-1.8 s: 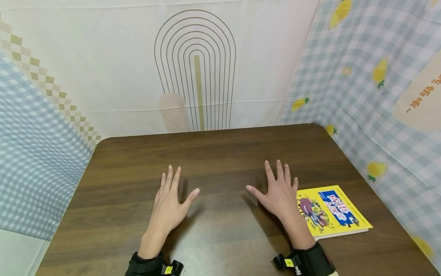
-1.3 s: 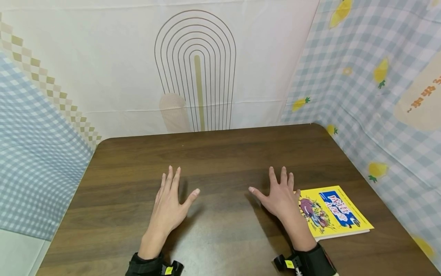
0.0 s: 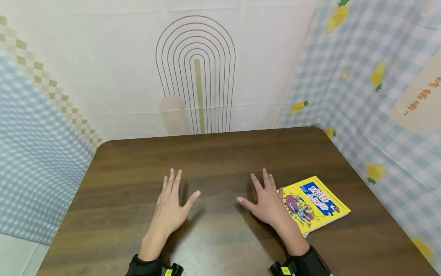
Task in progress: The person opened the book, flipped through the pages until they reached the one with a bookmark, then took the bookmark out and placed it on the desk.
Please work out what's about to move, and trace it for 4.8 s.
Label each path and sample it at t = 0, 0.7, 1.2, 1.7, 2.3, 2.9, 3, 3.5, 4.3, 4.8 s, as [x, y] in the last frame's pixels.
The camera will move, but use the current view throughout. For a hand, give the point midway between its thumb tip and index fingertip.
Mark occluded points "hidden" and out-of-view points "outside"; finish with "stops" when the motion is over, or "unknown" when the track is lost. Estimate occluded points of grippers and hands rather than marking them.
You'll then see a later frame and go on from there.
yellow paperback book: [310, 205] [301, 202] [295, 199] [284, 199] [284, 198] [284, 198] [284, 198] [281, 199] [260, 202] [252, 205]

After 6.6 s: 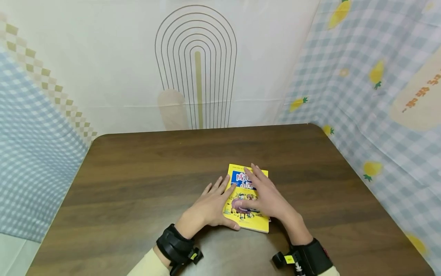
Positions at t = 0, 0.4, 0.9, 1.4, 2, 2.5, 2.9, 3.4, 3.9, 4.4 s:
yellow paperback book: [247, 197] [232, 184] [227, 180] [222, 178] [222, 178] [222, 177] [222, 178] [222, 174] stops
left hand: [239, 204] [227, 195] [221, 191] unknown
right hand: [242, 185] [245, 171] [241, 161] [241, 163] [240, 165] [239, 166] [239, 165] [241, 162] stops

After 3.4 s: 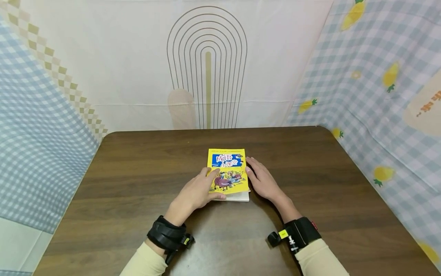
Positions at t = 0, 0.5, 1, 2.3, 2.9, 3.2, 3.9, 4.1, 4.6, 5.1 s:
left hand: [225, 183] [222, 181] [225, 183] [226, 183] [223, 180] [223, 177] [219, 171] [220, 170] [221, 171] [216, 167]
right hand: [247, 163] [248, 162] [248, 162] [246, 165] [246, 162] [246, 164] [238, 177] unknown

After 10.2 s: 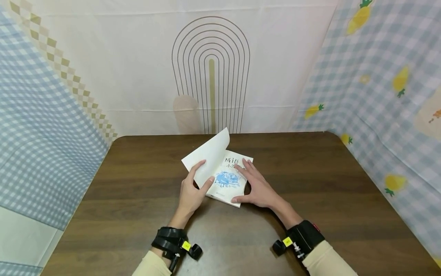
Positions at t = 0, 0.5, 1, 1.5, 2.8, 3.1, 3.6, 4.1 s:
yellow paperback book: [220, 173] [221, 172] [222, 171] [221, 171] [224, 173] [224, 174] [225, 173] [231, 174]
left hand: [212, 168] [213, 169] [217, 174] [215, 171] [201, 168] [204, 169] [207, 167] [223, 172]

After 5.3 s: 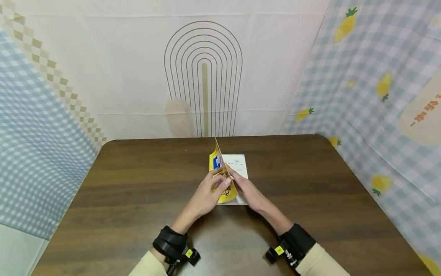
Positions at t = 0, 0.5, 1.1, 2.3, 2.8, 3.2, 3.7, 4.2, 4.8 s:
left hand: [231, 182] [227, 178] [225, 175] [213, 171] stops
right hand: [231, 168] [222, 177] [222, 178] [238, 170] [244, 174] [244, 175] unknown

